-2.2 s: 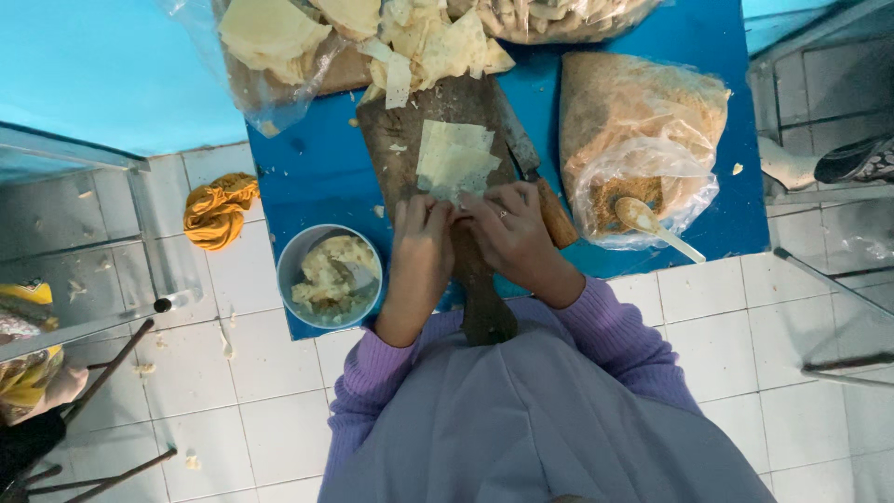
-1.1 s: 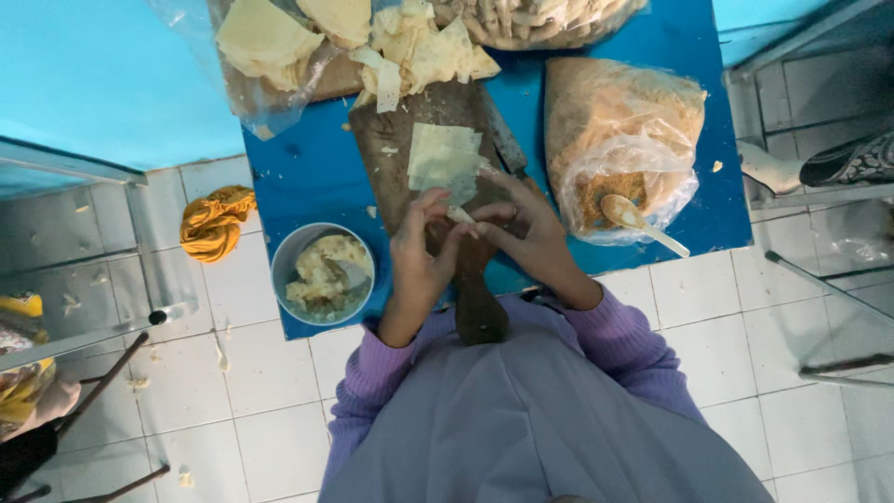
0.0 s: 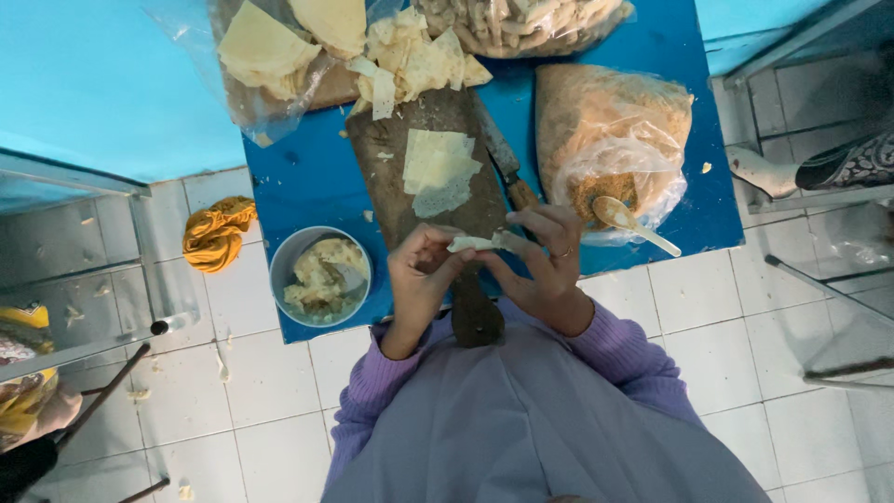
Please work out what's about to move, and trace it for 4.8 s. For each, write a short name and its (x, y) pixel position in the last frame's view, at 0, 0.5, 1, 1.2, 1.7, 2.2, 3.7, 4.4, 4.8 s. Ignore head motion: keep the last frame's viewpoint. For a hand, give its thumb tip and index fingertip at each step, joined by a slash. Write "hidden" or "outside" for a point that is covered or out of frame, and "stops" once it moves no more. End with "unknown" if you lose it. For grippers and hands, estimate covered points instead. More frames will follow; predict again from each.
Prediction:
small rolled pastry wrapper: (475, 243) (500, 228) hidden hidden hidden hidden hidden hidden hidden
thin pastry wrapper: (441, 197) (441, 197) (441, 197) (441, 197) (448, 199) (456, 229) stops
white plastic spoon: (633, 225) (633, 225) (633, 225) (633, 225) (627, 218) (621, 224) (483, 231) (629, 207) (629, 207)
left hand: (469, 253)/(458, 241) (485, 242)/(479, 222) (448, 202)/(413, 176) (443, 202)/(420, 187) (437, 206)/(424, 189) (439, 247)/(422, 220) (441, 250)/(431, 228) (451, 253)/(448, 241) (452, 252)/(452, 236)
right hand: (477, 250)/(503, 239) (508, 234)/(538, 207) outside (621, 180)/(643, 143) (634, 224)/(652, 207) (622, 242)/(656, 212) (517, 252)/(534, 251) (481, 234)/(489, 205) (475, 227)/(495, 183)

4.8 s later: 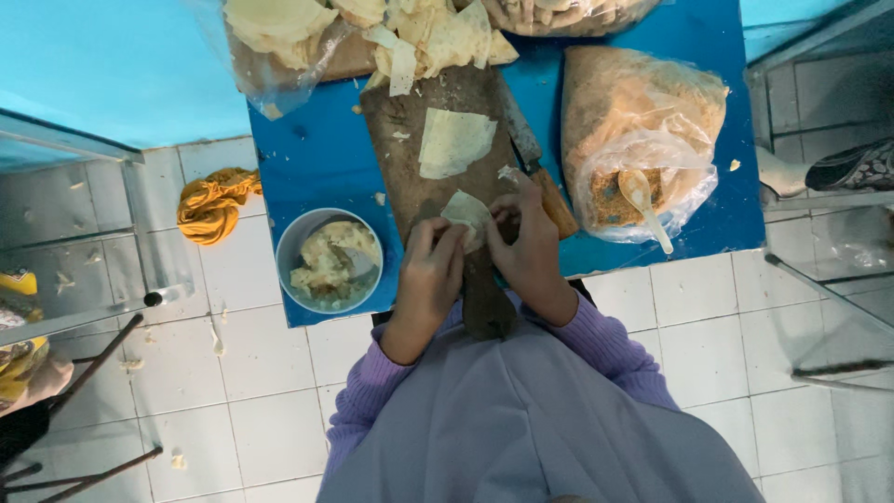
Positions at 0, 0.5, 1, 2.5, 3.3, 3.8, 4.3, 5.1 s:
thin pastry wrapper: (465, 219) (462, 212) (461, 214) (461, 205) (457, 199) (453, 187) (468, 218) hidden
left hand: (461, 243)/(462, 227) (459, 238)/(458, 218) (466, 248)/(461, 228) (452, 236)/(456, 219) (447, 221)/(452, 202) (440, 209)/(446, 183) (483, 228)/(464, 174) (448, 155)/(416, 134)
right hand: (485, 218)/(509, 174) (475, 237)/(486, 202) (488, 247)/(478, 214) (473, 224)/(466, 195) (470, 213)/(458, 183) (473, 207)/(458, 174) (488, 223)/(486, 163) unknown

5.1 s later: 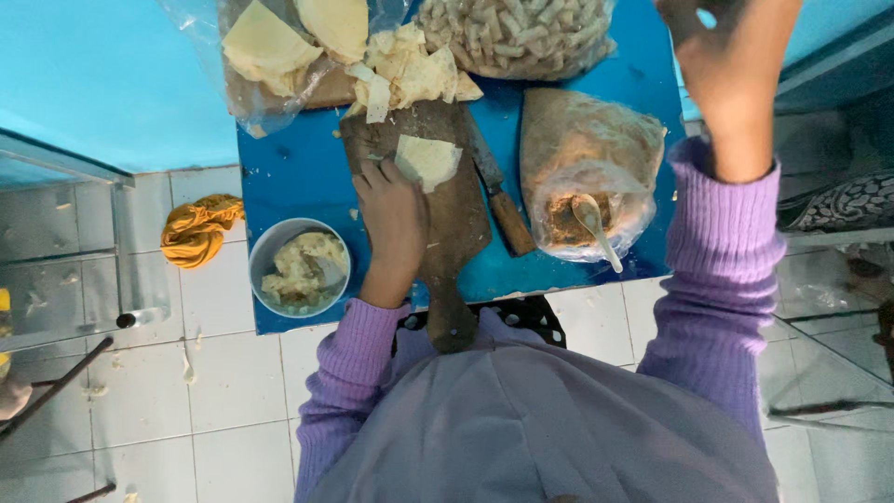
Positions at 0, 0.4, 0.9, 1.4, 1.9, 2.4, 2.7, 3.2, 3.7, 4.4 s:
thin pastry wrapper: (426, 161) (432, 159) (429, 235) (428, 239) (429, 239) (430, 238) (430, 236) stops
white plastic spoon: (596, 231) (599, 230) (600, 228) (597, 226) (518, 240) (457, 238) (603, 223) (589, 225) stops
left hand: (420, 186)/(391, 166) (416, 171)/(405, 152) (414, 247)/(393, 220) (405, 257)/(392, 238) (408, 257)/(394, 235) (416, 254)/(406, 240) (422, 258)/(414, 244) (426, 257)/(423, 244) (427, 260)/(430, 242) (432, 267)/(429, 244)

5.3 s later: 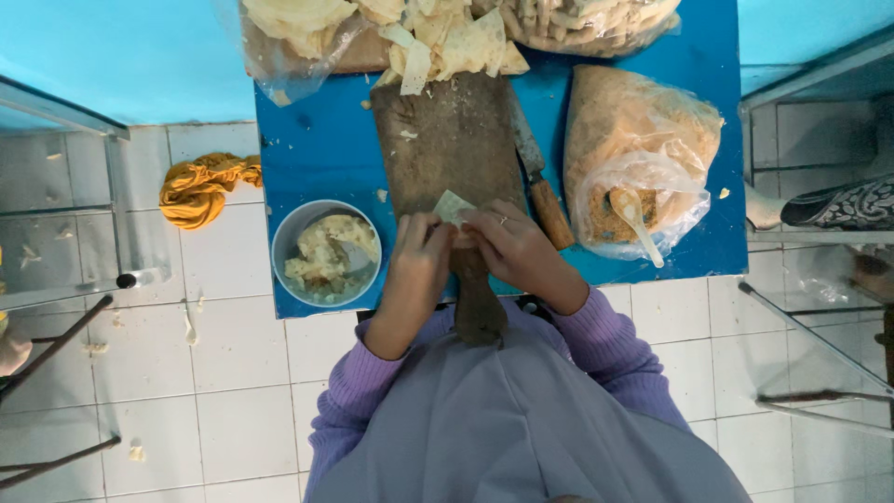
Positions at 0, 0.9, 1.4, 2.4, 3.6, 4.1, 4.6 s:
thin pastry wrapper: (454, 214) (455, 204) (453, 199) (489, 220) hidden hidden hidden
white plastic spoon: (637, 224) (637, 224) (637, 224) (637, 224) (639, 216) (635, 225) (511, 236)
left hand: (447, 243)/(449, 229) (445, 226)/(447, 212) (436, 225)/(442, 202) (493, 239)/(458, 175) (457, 222)/(449, 213) (448, 243)/(436, 228) (445, 243)/(433, 223)
right hand: (474, 238)/(465, 215) (468, 224)/(458, 195) (472, 220)/(455, 190) (505, 235)/(501, 171) (643, 235)/(660, 217) (649, 226)/(670, 223) (528, 241)/(546, 237)

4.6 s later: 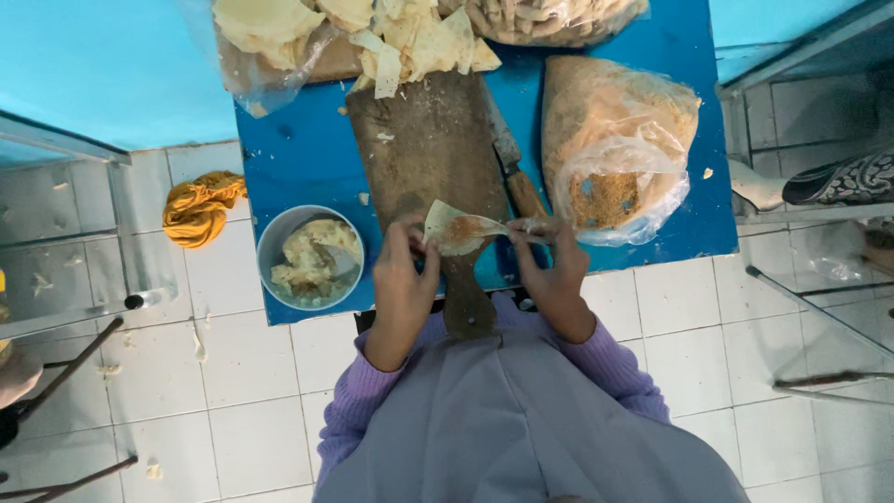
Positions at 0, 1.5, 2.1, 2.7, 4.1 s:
thin pastry wrapper: (455, 229) (454, 229) (449, 228) (447, 225) (440, 202)
white plastic spoon: (497, 229) (606, 208) stops
left hand: (433, 241)/(419, 222) (444, 249)/(446, 237) (445, 255)/(446, 239) (440, 249)/(444, 236) (432, 230)/(435, 214)
right hand: (516, 234)/(534, 228) (475, 240)/(492, 205) (469, 264)/(465, 232) (462, 244)/(461, 216) (463, 223)/(445, 192)

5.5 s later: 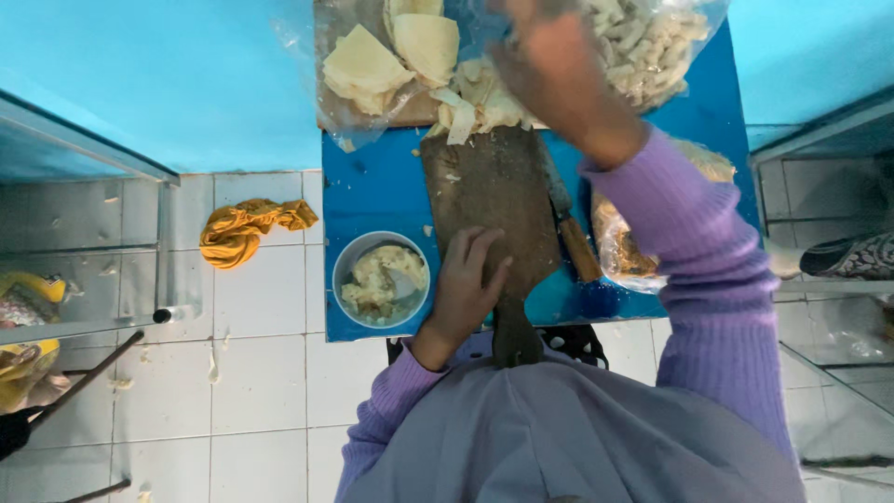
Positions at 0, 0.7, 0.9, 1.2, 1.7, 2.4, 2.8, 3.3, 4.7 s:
small stack of pastry wrappers: hidden hidden (419, 34) (460, 231) (468, 241) (465, 250) (461, 243) (464, 250) (460, 244)
thin pastry wrapper: hidden hidden hidden hidden hidden hidden hidden (530, 207) (512, 198)
left hand: (505, 261)/(497, 231) (505, 259)/(500, 237) (488, 248)/(491, 225) (454, 247)/(472, 222) (460, 267)/(476, 254) (447, 266)/(465, 250) (452, 270)/(469, 253) (450, 264)/(465, 249) (462, 268)/(477, 258)

